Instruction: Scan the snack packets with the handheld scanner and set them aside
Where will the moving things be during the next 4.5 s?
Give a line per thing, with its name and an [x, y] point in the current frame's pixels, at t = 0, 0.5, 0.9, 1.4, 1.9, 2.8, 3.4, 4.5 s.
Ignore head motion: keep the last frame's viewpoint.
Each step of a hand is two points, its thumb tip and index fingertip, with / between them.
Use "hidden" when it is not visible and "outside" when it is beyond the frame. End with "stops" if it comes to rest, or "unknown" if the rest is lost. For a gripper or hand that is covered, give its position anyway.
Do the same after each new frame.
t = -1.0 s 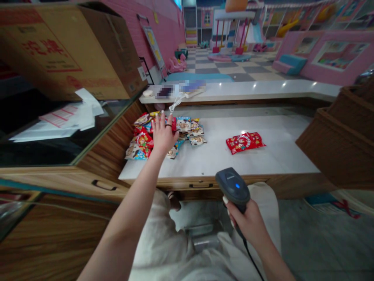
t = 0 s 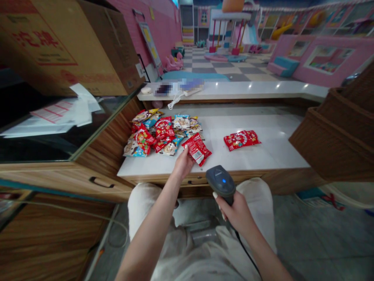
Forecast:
handheld barcode scanner: [221, 183] [214, 179] [215, 179] [240, 182] [250, 182] [225, 185] [223, 184] [218, 178]
red snack packet: [249, 137] [249, 137] [249, 137] [249, 137] [263, 133] stops
red snack packet: [236, 141] [236, 141] [236, 141] [236, 141] [253, 134] stops
red snack packet: [197, 149] [197, 149] [196, 149] [227, 134] [239, 133] stops
red snack packet: [144, 138] [144, 138] [144, 138] [144, 138] [144, 138] [140, 135] [194, 150] [202, 152]
left hand: [188, 144]/[193, 145] [188, 145]/[193, 146] [188, 144]/[193, 146] [228, 141]/[226, 131] [245, 140]/[244, 129] [151, 141]/[142, 131] [182, 144]/[187, 144] [194, 144]/[195, 148]
right hand: [213, 194]/[219, 202] [209, 190]/[213, 195] [209, 190]/[215, 197] [229, 192]/[235, 201] [240, 192]/[245, 205] [215, 197]/[223, 208] [215, 195]/[220, 203] [212, 189]/[217, 196]

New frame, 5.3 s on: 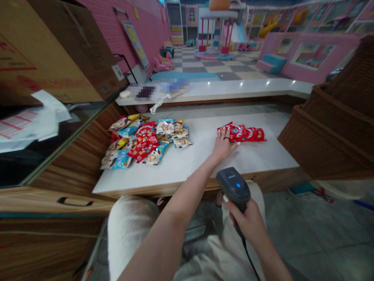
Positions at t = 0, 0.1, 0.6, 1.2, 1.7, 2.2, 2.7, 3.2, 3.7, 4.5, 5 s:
handheld barcode scanner: [234, 187] [233, 187] [221, 189] [218, 191] [213, 191] [201, 186] [201, 187] [219, 192] [228, 188] [221, 188] [215, 190]
blue snack packet: [165, 126] [165, 126] [165, 124] [165, 121] [183, 154] [185, 158] [185, 159] [215, 158] [237, 145] stops
yellow snack packet: hidden hidden hidden hidden [176, 128] [176, 128] [176, 128] [176, 128] [176, 128] [177, 125] [187, 150]
left hand: [240, 143]/[230, 129] [244, 143]/[232, 128] [175, 138]/[179, 120] [165, 132]/[167, 119] [177, 153]/[179, 147] [178, 153]/[183, 153] [178, 150]/[182, 152] [213, 164]/[216, 156] [237, 160]/[242, 150] [180, 128]/[179, 125] [177, 145]/[178, 148]
right hand: [223, 201]/[230, 211] [224, 199]/[230, 210] [211, 203]/[216, 211] [210, 205]/[216, 213] [204, 205]/[208, 211] [195, 201]/[200, 205] [195, 201]/[201, 209] [209, 207]/[216, 215] [217, 200]/[222, 209] [212, 201]/[217, 209] [207, 205]/[210, 211]

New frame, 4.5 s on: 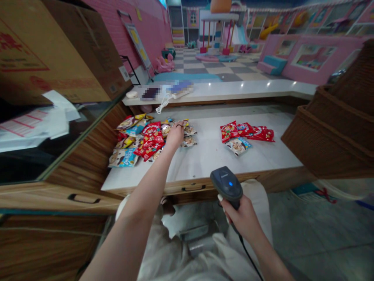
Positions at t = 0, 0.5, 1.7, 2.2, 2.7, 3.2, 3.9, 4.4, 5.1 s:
handheld barcode scanner: [227, 186] [221, 188] [208, 182] [224, 186] [243, 186] [238, 184] [230, 185] [220, 186] [211, 182]
yellow snack packet: [183, 125] [193, 149] [192, 159] [200, 155] [232, 132] [237, 130] [230, 135] stops
blue snack packet: hidden [189, 131] [189, 131] [189, 131] [189, 131] [189, 131] [192, 126] [196, 153] [196, 156]
left hand: [185, 128]/[184, 125] [184, 143]/[184, 147] [187, 151]/[188, 155] [196, 146]/[194, 154] [241, 148]/[238, 134] [232, 141]/[233, 126] [191, 130]/[192, 126] [188, 149]/[188, 150] [188, 151]/[189, 151]
right hand: [219, 198]/[224, 205] [214, 201]/[217, 208] [202, 195]/[208, 202] [215, 198]/[221, 205] [232, 196]/[237, 206] [230, 196]/[237, 208] [221, 199]/[227, 207] [213, 200]/[219, 207] [205, 197]/[211, 205]

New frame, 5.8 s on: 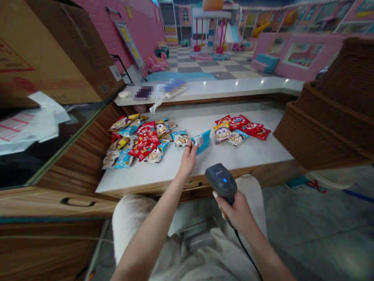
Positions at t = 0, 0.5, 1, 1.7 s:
handheld barcode scanner: [221, 183] [239, 181] [223, 183] [214, 183]
blue snack packet: [202, 142] [236, 128] stops
blue snack packet: [181, 139] [181, 139] [181, 139] [188, 152]
left hand: [198, 142]/[198, 139] [238, 141]/[237, 127] [188, 145]/[186, 134] [176, 145]/[182, 147]
right hand: [214, 196]/[221, 203] [230, 192]/[233, 199] [217, 197]/[223, 204] [208, 197]/[212, 203]

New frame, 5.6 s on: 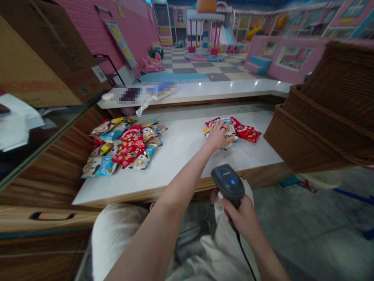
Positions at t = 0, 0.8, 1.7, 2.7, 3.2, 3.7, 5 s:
handheld barcode scanner: hidden [196, 193] [198, 192] [192, 189] [204, 189] [215, 185] [198, 192]
red snack packet: [131, 134] [135, 139] [171, 155] [174, 161] [181, 143] [211, 133] [202, 138]
yellow snack packet: hidden hidden [144, 134] [144, 134] [144, 134] [144, 134] [171, 155]
left hand: [234, 138]/[229, 123] [149, 148]/[137, 133] [162, 153]/[167, 152] [166, 156]/[170, 155] [181, 140]/[181, 138] [226, 141]/[217, 128] [161, 154]/[164, 152]

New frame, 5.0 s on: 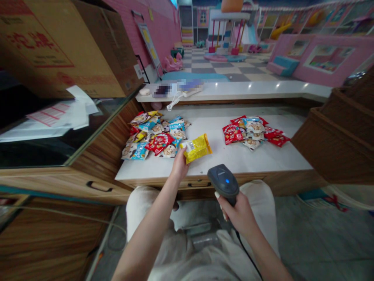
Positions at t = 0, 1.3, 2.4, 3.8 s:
handheld barcode scanner: [223, 183] [212, 177] [251, 183] [223, 185]
yellow snack packet: [196, 148] hidden [242, 124] [238, 127]
red snack packet: [160, 142] [160, 142] [160, 142] [181, 139]
right hand: [215, 195]/[220, 203] [205, 189]/[211, 197] [240, 194]/[246, 206] [215, 198]/[222, 209]

